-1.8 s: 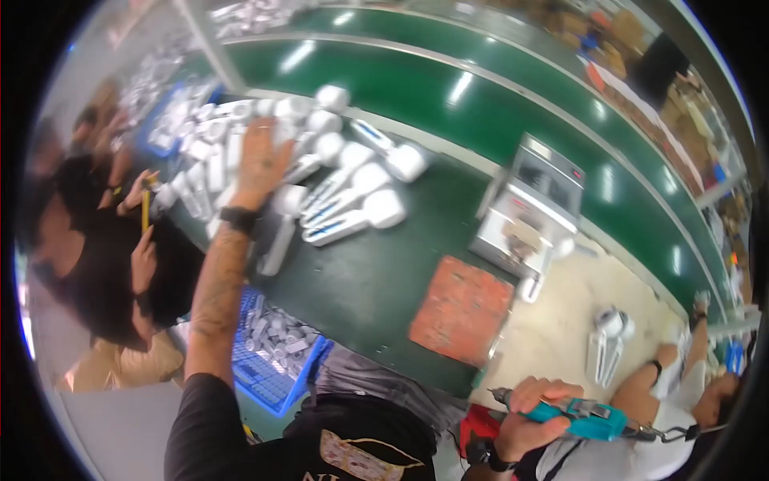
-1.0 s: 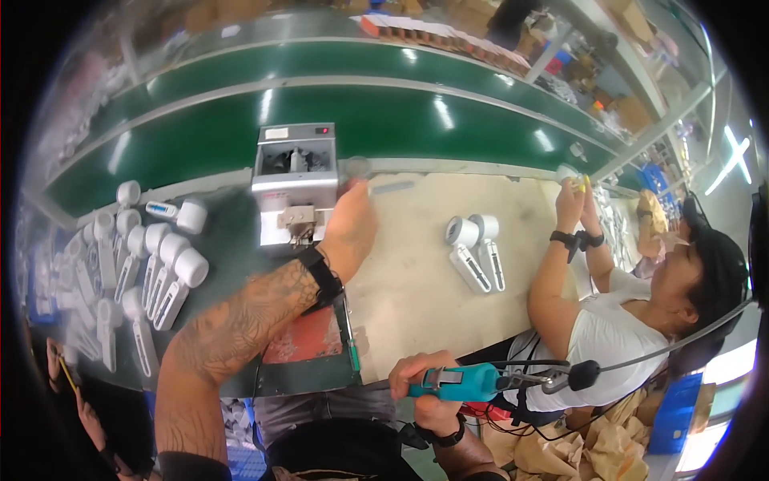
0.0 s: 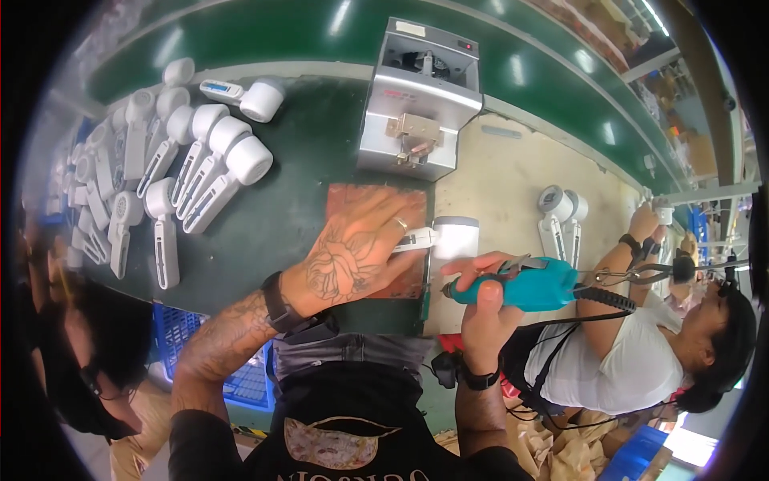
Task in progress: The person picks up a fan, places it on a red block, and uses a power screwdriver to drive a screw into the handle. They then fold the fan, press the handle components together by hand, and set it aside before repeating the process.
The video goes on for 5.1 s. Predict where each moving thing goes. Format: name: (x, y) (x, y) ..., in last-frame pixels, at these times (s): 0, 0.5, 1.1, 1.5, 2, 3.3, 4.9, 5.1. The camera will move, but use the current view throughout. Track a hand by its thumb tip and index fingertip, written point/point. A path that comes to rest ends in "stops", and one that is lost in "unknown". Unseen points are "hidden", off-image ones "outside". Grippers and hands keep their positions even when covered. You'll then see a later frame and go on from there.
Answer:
teal power screwdriver: (519, 285) (527, 254) (478, 254) (456, 275) (554, 295) (540, 176) (553, 208) (542, 224)
white handheld fan: (430, 238) (413, 236) (411, 238) (412, 242) (422, 236) (419, 226) stops
left hand: (418, 253)/(419, 228) (408, 252)/(417, 223) (415, 256)/(416, 221) (420, 258)/(422, 216) (422, 249)/(418, 221) (412, 244)/(416, 206) (405, 233)/(420, 202) (404, 232)/(419, 200)
right hand: (489, 289)/(476, 260) (539, 277)/(480, 202) (458, 274)/(442, 194) (403, 283)/(417, 203) (590, 349)/(538, 241) (509, 157)/(479, 148) (539, 199)/(496, 178) (523, 216)/(488, 187)

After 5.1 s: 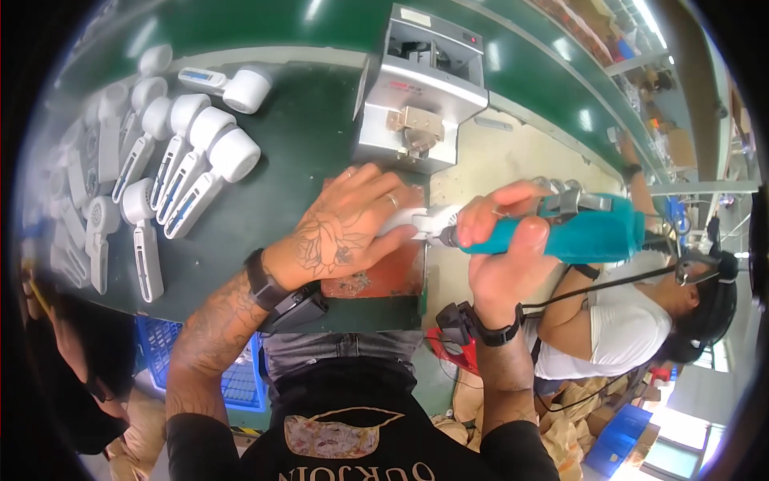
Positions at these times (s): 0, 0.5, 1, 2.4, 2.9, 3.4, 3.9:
teal power screwdriver: (555, 231) (535, 221) (564, 297) (527, 335) (537, 334) (547, 358) (555, 316)
white handheld fan: (421, 222) (414, 224) (432, 274) (158, 114) (182, 114) stops
white handheld fan: (542, 210) (542, 210) (542, 210) (542, 210) (542, 210) (543, 214) (528, 203)
left hand: (404, 231)/(419, 198) (404, 234)/(416, 199) (395, 279)/(414, 252) (168, 136)/(148, 116) (458, 225)/(464, 199) (545, 223)/(520, 207) (522, 214)/(508, 194)
right hand: (542, 225)/(498, 191) (496, 222)/(474, 209) (564, 296)/(525, 270) (517, 358)/(485, 309) (510, 357)/(489, 312) (526, 375)/(509, 331) (538, 323)/(521, 285)

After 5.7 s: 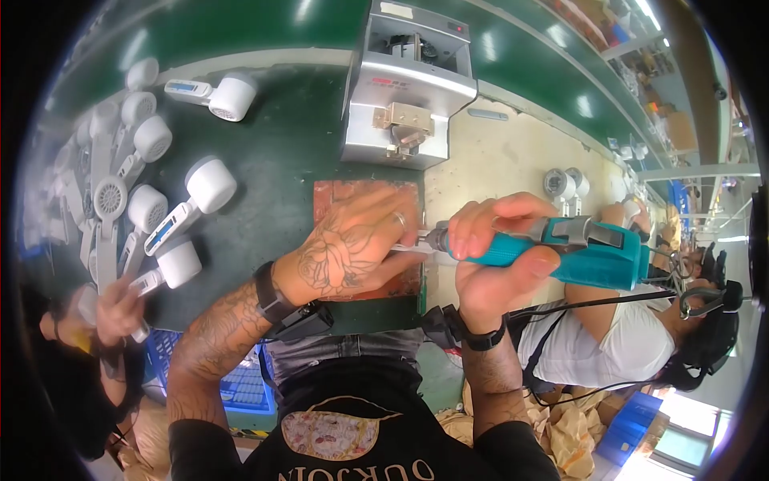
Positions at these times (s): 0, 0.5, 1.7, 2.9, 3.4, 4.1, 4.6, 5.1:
teal power screwdriver: (550, 248) (577, 187) (540, 173) (503, 83) (552, 210) (533, 218) (572, 340) (573, 344)
white handheld fan: (423, 247) (427, 230) (417, 225) (411, 224) (415, 224) (410, 223) (329, 218) (151, 173)
left hand: (412, 261)/(406, 237) (409, 243)/(409, 217) (400, 243)/(408, 196) (399, 241)/(408, 198) (396, 238)/(407, 195) (397, 236)/(408, 195) (301, 247)/(296, 220) (495, 218)/(499, 195)
right hand: (567, 271)/(501, 201) (606, 194)/(520, 130) (505, 168)/(471, 152) (461, 64)/(436, 80) (545, 211)/(489, 174) (493, 221)/(467, 203) (608, 360)/(565, 320) (545, 367)/(520, 318)

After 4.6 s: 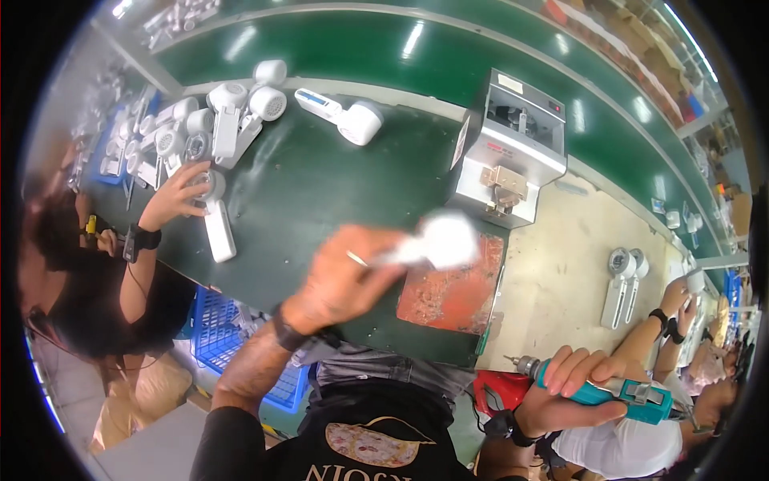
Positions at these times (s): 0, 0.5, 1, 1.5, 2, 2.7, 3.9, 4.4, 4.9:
teal power screwdriver: (601, 387) (595, 395) (597, 413) (594, 370) (586, 352) (569, 266) stops
white handheld fan: (418, 248) (263, 162) stops
white handheld fan: (616, 284) (616, 284) (616, 270) (542, 291) (497, 291) (470, 301) stops
white fan handle cover: hidden hidden hidden hidden hidden (470, 340) (478, 370) (496, 363) (496, 355)
left hand: (390, 265)/(395, 240) (557, 277)/(564, 257) (621, 295)/(609, 270) (524, 296)/(531, 277) (477, 300)/(489, 279) (460, 320)/(478, 305) (453, 307)/(492, 309) (473, 337)/(491, 311) (463, 321)/(490, 310)
right hand: (627, 412)/(598, 371) (572, 412)/(560, 368) (573, 427)/(562, 387) (573, 382)/(557, 340) (589, 376)/(556, 323) (501, 342)/(548, 306) (469, 347)/(479, 342) (483, 347)/(490, 344) (480, 363)/(520, 322)

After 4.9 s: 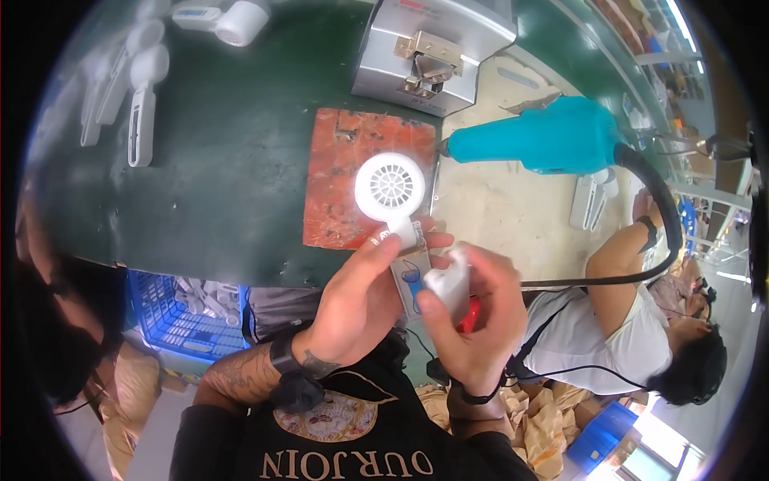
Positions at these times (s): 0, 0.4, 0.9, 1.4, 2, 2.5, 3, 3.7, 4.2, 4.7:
white handheld fan: (399, 219) (402, 223) (396, 221) (401, 223) (401, 223) (356, 221) (374, 219) (379, 224) (377, 226) (383, 227)
white fan handle cover: (448, 284) (434, 269) (433, 297) (432, 272) (418, 261) (380, 275) (392, 260) (398, 303) (409, 276) (407, 268)
left hand: (397, 241)/(432, 223) (379, 227)/(429, 221) (391, 229)/(428, 219) (390, 229)/(427, 220) (388, 232)/(427, 223) (355, 235)/(389, 200) (333, 213)/(405, 205) (386, 236)/(410, 214) (377, 235)/(412, 212) (355, 223)/(416, 213)
right hand: (428, 297)/(475, 238) (409, 271)/(445, 227) (405, 305)/(445, 253) (413, 275)/(449, 230) (399, 267)/(431, 222) (383, 315)/(440, 260) (385, 292)/(419, 238) (387, 328)/(418, 267) (398, 304)/(433, 249) (398, 292)/(432, 242)

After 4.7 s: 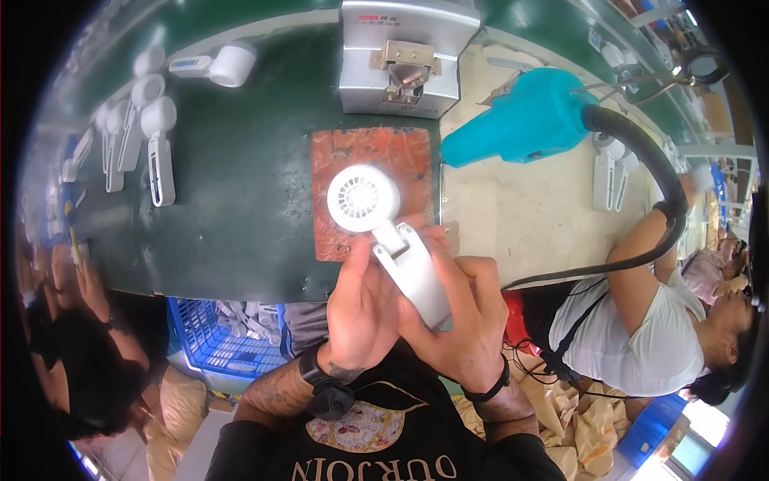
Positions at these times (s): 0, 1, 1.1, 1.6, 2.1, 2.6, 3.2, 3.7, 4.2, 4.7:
teal power screwdriver: (519, 120) (519, 120) (519, 120) (519, 120) (519, 120) (519, 120) (557, 193) (586, 272) (580, 209) (570, 192)
white handheld fan: (387, 237) (358, 249) (357, 247) (345, 247) (347, 239) (343, 229) (377, 211) (427, 207) (428, 198) (423, 200)
white fan handle cover: (415, 274) (388, 295) (386, 293) (380, 292) (377, 280) (367, 278) hidden hidden hidden hidden
left hand: (358, 237)/(420, 219) (376, 285)/(387, 229) (373, 282)/(383, 226) (346, 281)/(357, 220) (330, 260)/(348, 210) (362, 253)/(375, 206) (369, 231)/(366, 188) (407, 226)/(416, 188) (412, 219)/(409, 188) (415, 215)/(399, 196)
right hand: (411, 299)/(435, 246) (392, 333)/(404, 298) (392, 330)/(402, 299) (397, 324)/(404, 312) (379, 320)/(401, 307) (401, 315)/(409, 280) (515, 196)/(536, 149) (604, 303)/(544, 233) (616, 243)/(512, 142) (611, 233)/(502, 132)

